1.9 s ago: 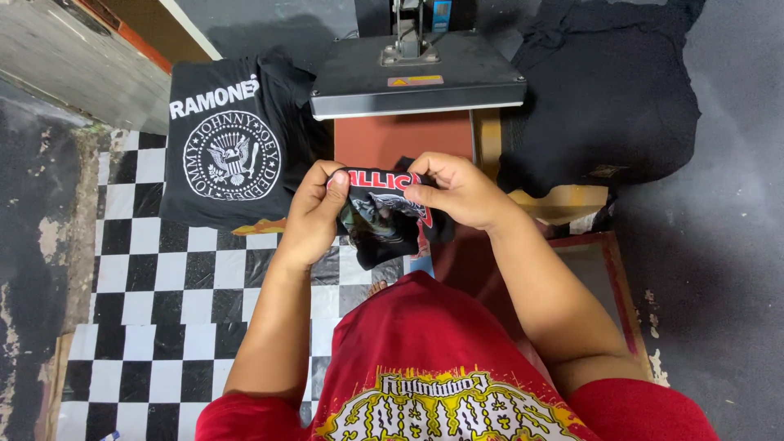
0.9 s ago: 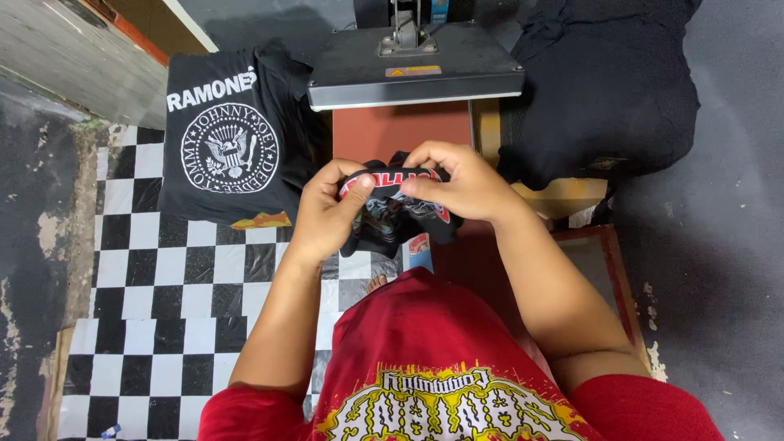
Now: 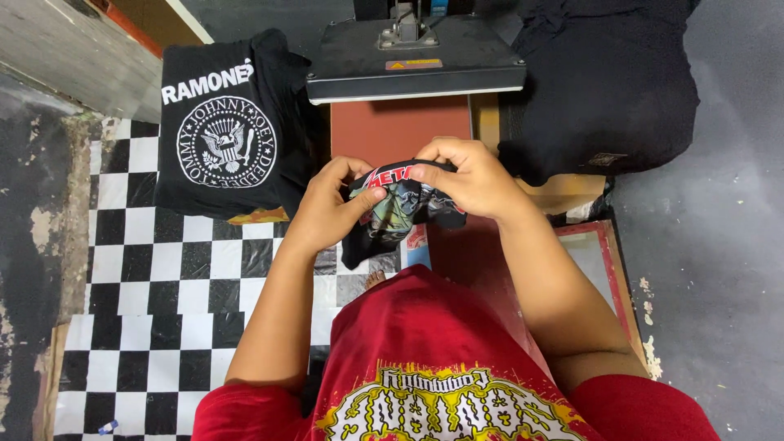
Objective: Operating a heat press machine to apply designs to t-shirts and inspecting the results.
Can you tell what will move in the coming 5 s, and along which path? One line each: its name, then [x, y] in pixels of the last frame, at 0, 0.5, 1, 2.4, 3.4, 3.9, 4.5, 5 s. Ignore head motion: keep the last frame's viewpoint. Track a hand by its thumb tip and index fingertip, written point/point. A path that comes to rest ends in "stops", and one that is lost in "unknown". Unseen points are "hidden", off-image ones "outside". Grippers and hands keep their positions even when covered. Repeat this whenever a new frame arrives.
left hand: [385, 191]/[371, 173] [389, 186]/[374, 179] [383, 176]/[382, 170] [387, 168]/[389, 171] [353, 152]/[355, 163] [357, 165]/[360, 176] [341, 148]/[348, 162] [362, 183]/[360, 176]
right hand: [410, 172]/[413, 174] [407, 179]/[407, 175] [401, 184]/[398, 178] [403, 178]/[400, 176] [409, 182]/[412, 183] [411, 184]/[412, 184] stops

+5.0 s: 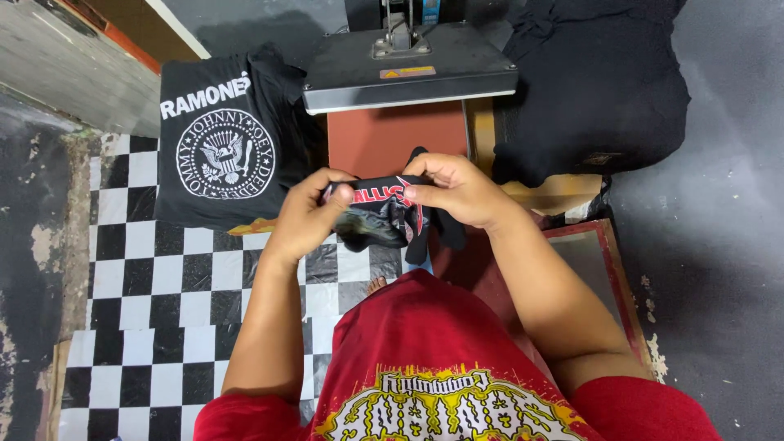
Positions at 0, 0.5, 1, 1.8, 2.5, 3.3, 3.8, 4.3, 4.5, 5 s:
left hand: [356, 189]/[354, 182] [373, 189]/[376, 194] [377, 196]/[371, 191] [363, 171]/[356, 169] [383, 183]/[371, 173] [374, 173]/[365, 158] [380, 176]/[373, 166] [380, 172]/[375, 161] [373, 169]/[370, 162] [344, 158]/[343, 152]
right hand: [404, 195]/[402, 190] [402, 185]/[402, 181] [416, 172]/[420, 171] [405, 167]/[407, 168] [402, 169]/[399, 170] [395, 170]/[396, 172] [397, 169]/[399, 168] [397, 166]/[397, 165] [399, 168]/[398, 166] [399, 180]/[403, 178]

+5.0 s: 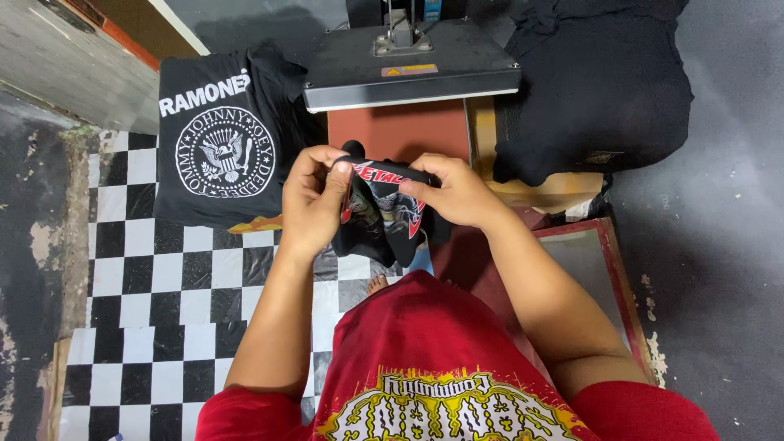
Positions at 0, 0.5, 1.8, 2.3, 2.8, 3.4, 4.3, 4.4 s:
black Metallica t-shirt: [382, 208] [390, 207] [386, 212] [377, 215] [381, 219] [393, 224] [397, 210] [400, 211]
left hand: [345, 163]/[344, 157] [350, 168]/[352, 168] [346, 175]/[348, 184] [335, 172]/[333, 183] [359, 188]/[353, 196] [386, 189]/[383, 189] [368, 190]/[358, 182] [372, 197]/[360, 182]
right hand: [400, 184]/[405, 183] [410, 175]/[411, 171] [403, 194]/[400, 191] [397, 197]/[397, 196] [395, 194]/[401, 193] [404, 215]/[398, 190] [425, 174]/[423, 170] [424, 177]/[420, 169]

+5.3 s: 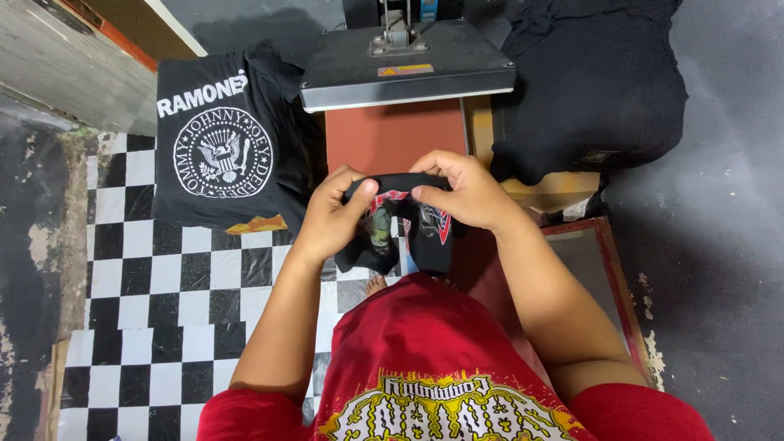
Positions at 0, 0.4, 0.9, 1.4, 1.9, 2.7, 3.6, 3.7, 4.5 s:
black Metallica t-shirt: [394, 218] [392, 216] [401, 208] [393, 214] [387, 220] [385, 206] [384, 204] [383, 204] [420, 207]
left hand: [375, 182]/[374, 192] [369, 186]/[370, 183] [364, 170]/[369, 177] [367, 167]/[362, 173] [362, 189]/[354, 185] [353, 212]/[348, 178] [361, 174]/[349, 152] [371, 191]/[347, 150] [389, 197]/[394, 201]
right hand: [411, 195]/[404, 175] [406, 200]/[407, 188] [400, 199]/[403, 188] [404, 202]/[408, 193] [413, 205]/[412, 194] [416, 177]/[419, 164] [400, 193]/[409, 192] [405, 185]/[408, 188] [440, 160]/[434, 165]

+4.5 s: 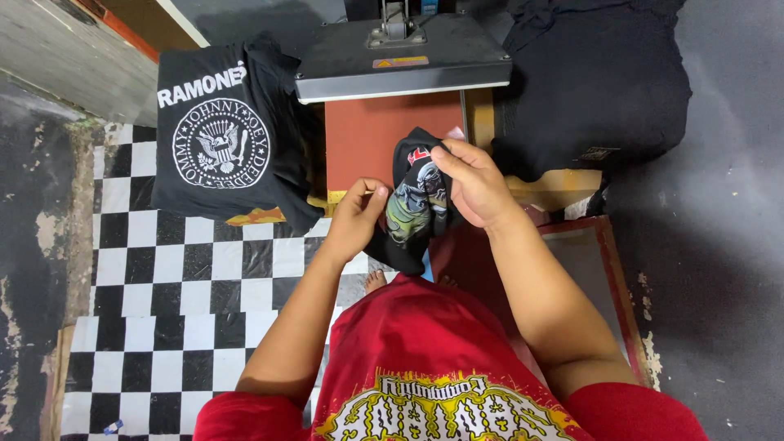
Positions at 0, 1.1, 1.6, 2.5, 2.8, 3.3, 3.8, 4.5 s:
black Metallica t-shirt: [414, 198] [400, 207] [417, 251] [307, 250] [262, 229] [194, 180] [105, 108] [203, 50]
left hand: [383, 188]/[389, 192] [357, 225]/[357, 198] [403, 268]/[396, 237] [260, 260]/[235, 240] [184, 244]/[152, 233] [95, 199]/[74, 200] outside [202, 121]/[191, 102]
right hand: [434, 150]/[428, 156] [451, 216]/[451, 204] [429, 244]/[411, 206] [369, 191]/[373, 173] [347, 159]/[353, 147] [264, 120]/[278, 115] [216, 19]/outside [245, 92]/[245, 67]

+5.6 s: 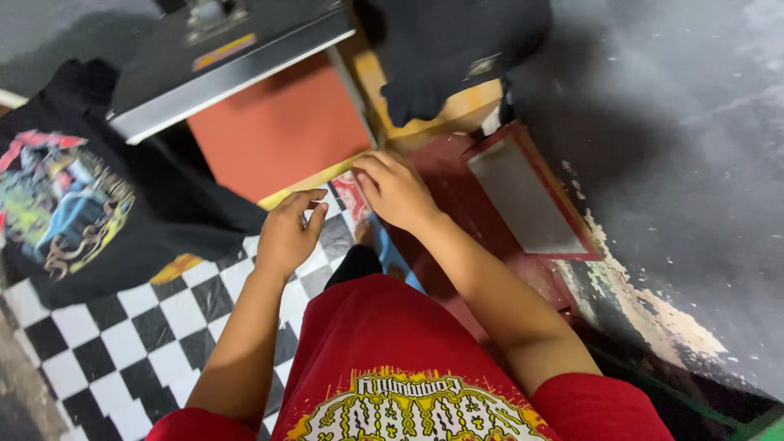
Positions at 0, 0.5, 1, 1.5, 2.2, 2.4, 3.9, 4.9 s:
black t-shirt with gold and white print: [453, 49] [453, 49] [453, 49] [447, 20] [442, 6] [449, 0] outside [391, 101]
left hand: [325, 206]/[325, 197] [434, 137]/[431, 135] [434, 133]/[424, 138] [439, 83]/[428, 94] [425, 61]/[424, 70] [388, 74]/[382, 85] outside [358, 50]/[340, 21]
right hand: [360, 174]/[353, 164] [485, 120]/[481, 113] [472, 92]/[467, 87] [454, 110]/[443, 79] [470, 34]/[471, 29] [475, 28]/[477, 23] outside [483, 11]/outside

